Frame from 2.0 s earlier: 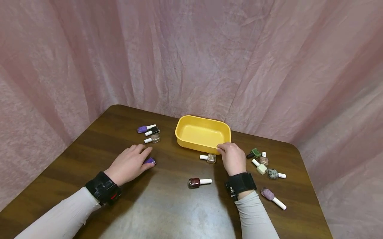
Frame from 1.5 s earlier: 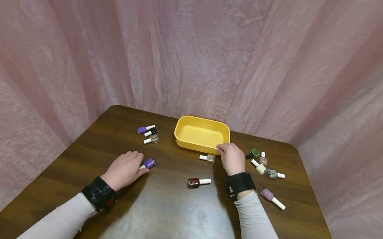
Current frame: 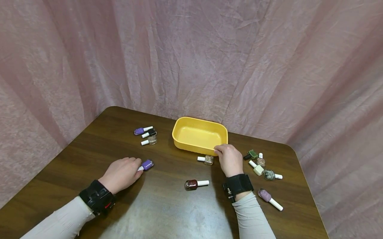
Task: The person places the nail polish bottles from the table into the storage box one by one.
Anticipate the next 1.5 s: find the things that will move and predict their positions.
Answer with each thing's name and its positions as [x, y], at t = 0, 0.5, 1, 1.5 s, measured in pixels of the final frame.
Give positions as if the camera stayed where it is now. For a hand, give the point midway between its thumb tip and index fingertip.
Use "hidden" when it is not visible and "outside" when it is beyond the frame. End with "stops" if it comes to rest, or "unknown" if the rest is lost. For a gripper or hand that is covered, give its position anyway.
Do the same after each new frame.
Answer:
purple nail polish bottle with white cap: [147, 165] [152, 160] [163, 153] [171, 146]
left hand: [140, 170] [145, 164] [156, 158] [164, 151]

